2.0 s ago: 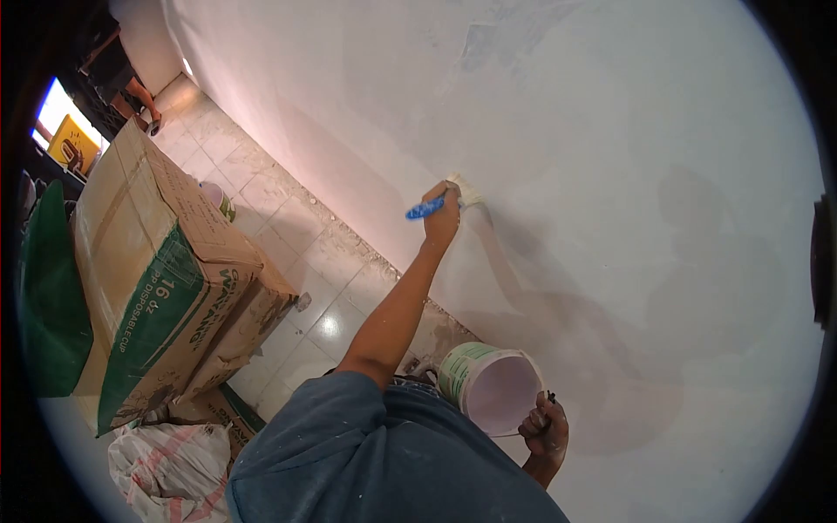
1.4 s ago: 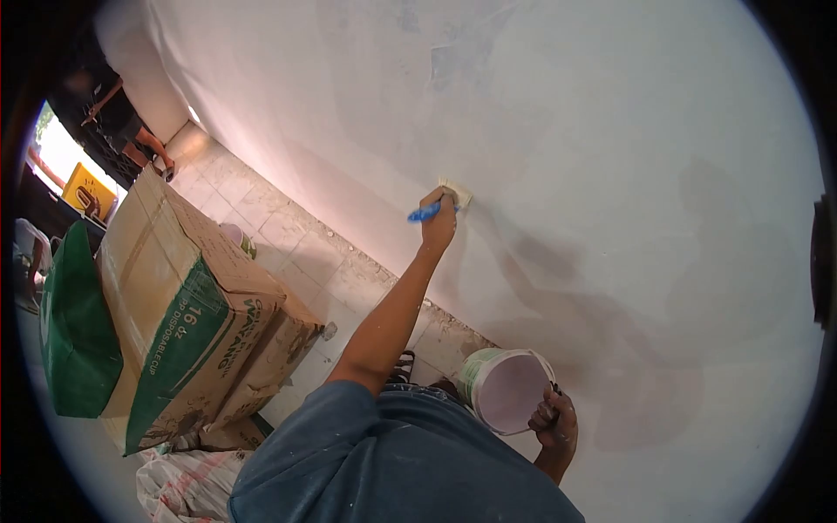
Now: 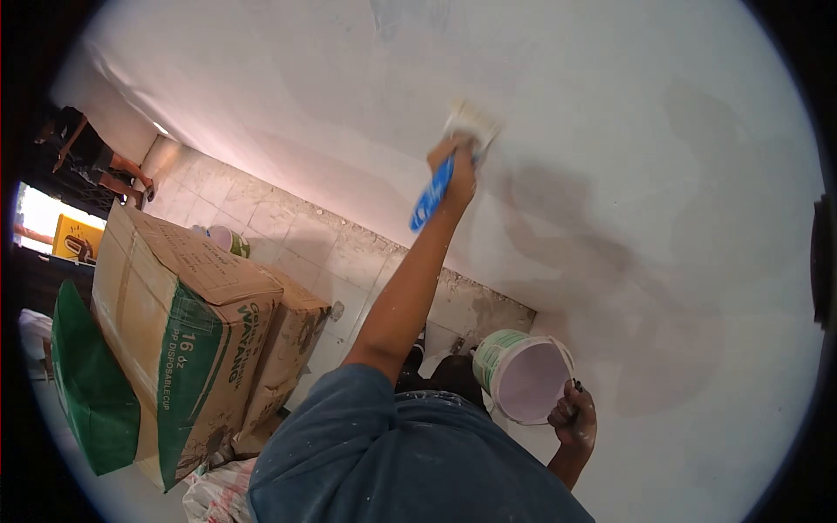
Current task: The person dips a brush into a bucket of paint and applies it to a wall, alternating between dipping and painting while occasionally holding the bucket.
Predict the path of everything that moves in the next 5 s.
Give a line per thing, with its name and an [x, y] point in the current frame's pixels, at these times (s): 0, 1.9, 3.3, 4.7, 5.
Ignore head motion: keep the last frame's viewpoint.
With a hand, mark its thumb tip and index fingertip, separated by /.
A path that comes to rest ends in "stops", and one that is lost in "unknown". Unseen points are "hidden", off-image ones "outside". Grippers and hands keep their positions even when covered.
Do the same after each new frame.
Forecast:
paintbrush with blue handle: [454, 160] [400, 218] [587, 359] [498, 392] [479, 383]
white and green paint bucket: [524, 377] [538, 353] [654, 444] [636, 427] [599, 409]
left hand: [464, 143]/[472, 148] [415, 206]/[416, 215] [590, 371]/[584, 358] [492, 395]/[489, 382] [470, 378]/[478, 373]
right hand: [576, 390]/[574, 398] [580, 344]/[585, 359] [688, 396]/[679, 408] [662, 387]/[656, 400] [656, 362]/[642, 382]

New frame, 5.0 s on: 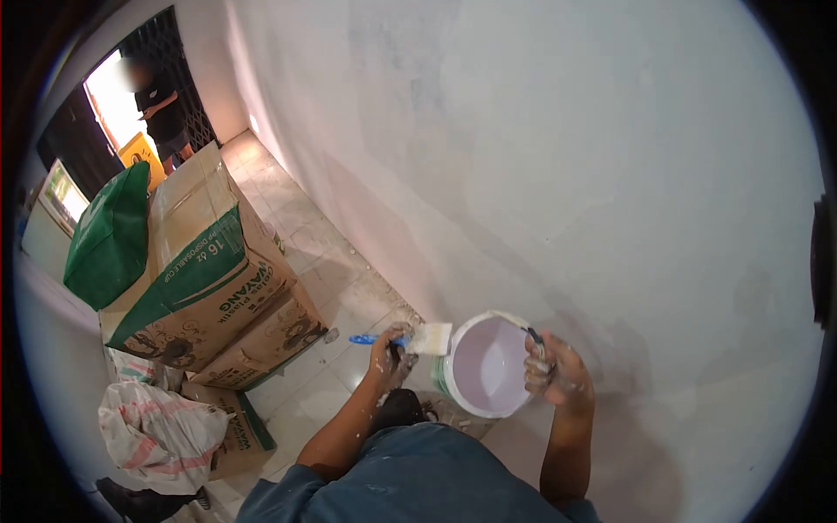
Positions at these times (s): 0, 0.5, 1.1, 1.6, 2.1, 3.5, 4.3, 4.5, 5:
paintbrush with blue handle: [403, 340] [441, 116] [437, 152] [430, 88] [412, 53] [438, 109] outside outside outside
white and green paint bucket: [487, 365] [518, 383] [529, 385] [519, 381] [516, 375] [493, 379] [487, 363] [485, 365] [489, 374]
left hand: [397, 330]/[405, 331] [442, 103]/[452, 109] [440, 137]/[447, 143] [429, 74]/[438, 81] [416, 45]/[422, 46] [447, 97]/[449, 101] outside outside outside
right hand: [547, 329]/[537, 356] [577, 351]/[560, 374] [580, 361]/[566, 378] [570, 356]/[557, 374] [563, 352]/[551, 370] [531, 356]/[524, 374] [527, 339]/[519, 356] [524, 347]/[518, 365] [524, 351]/[517, 367]

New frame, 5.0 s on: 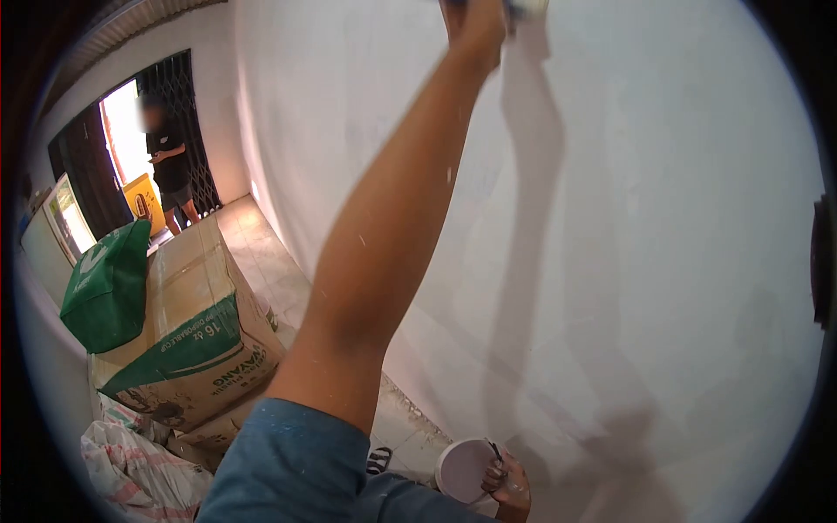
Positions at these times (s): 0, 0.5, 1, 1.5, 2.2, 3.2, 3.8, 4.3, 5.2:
paintbrush with blue handle: [497, 4] [463, 63] [439, 213] [379, 60] [430, 101] hidden [501, 134] [436, 280] [426, 41]
white and green paint bucket: [471, 472] [480, 483] [475, 481] [451, 477] [368, 433] [359, 444] [361, 454] [363, 456] [382, 470]
left hand: outside/[505, 6] [479, 50]/[482, 58] [456, 195]/[460, 200] [391, 43]/[397, 43] [429, 100]/[441, 88] outside [497, 142]/[508, 141] [432, 282]/[435, 285] [433, 48]/[435, 47]
right hand: [504, 452]/[498, 466] [513, 461]/[508, 477] [503, 462]/[499, 476] [477, 460]/[471, 474] [401, 443]/[389, 453] [380, 446]/[378, 436] [375, 459]/[370, 468] [378, 462]/[373, 472] [418, 472]/[407, 486]

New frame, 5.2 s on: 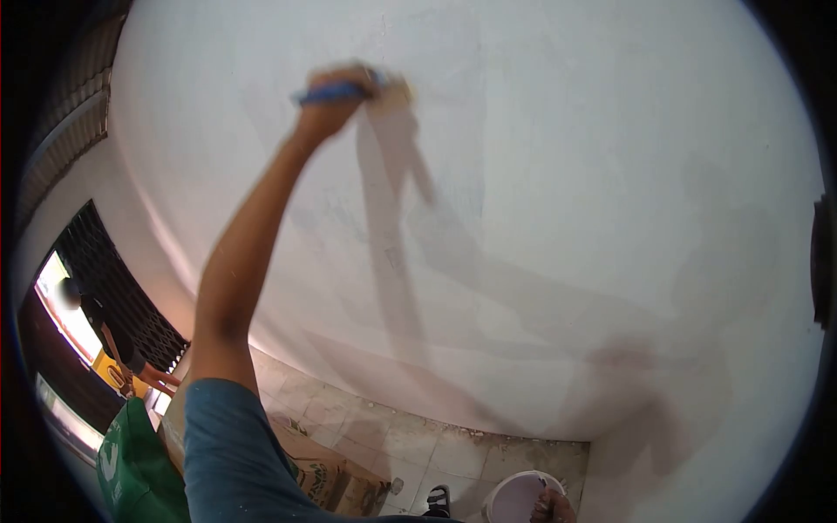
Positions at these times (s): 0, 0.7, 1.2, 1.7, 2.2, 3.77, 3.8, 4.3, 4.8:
paintbrush with blue handle: [358, 90] [412, 19] [440, 220] [454, 313] [449, 174] [393, 119] [414, 158] [440, 99] [391, 104]
white and green paint bucket: [523, 502] [534, 484] [528, 478] [543, 485] [536, 485] [482, 489] [483, 490] [547, 497] [580, 499]
left hand: [368, 95]/[371, 93] outside/[444, 8] [444, 215]/[452, 217] [452, 320]/[457, 320] [450, 170]/[458, 168] [402, 127]/[404, 123] [431, 169]/[433, 167] [439, 99]/[453, 100] [441, 60]/[446, 64]
right hand: [553, 483]/[553, 499] [546, 468]/[550, 483] [539, 465]/[541, 477] [553, 472]/[556, 483] [547, 477]/[553, 483] [507, 477]/[507, 492] [508, 479]/[509, 494] [568, 480]/[562, 492] [599, 485]/[600, 497]

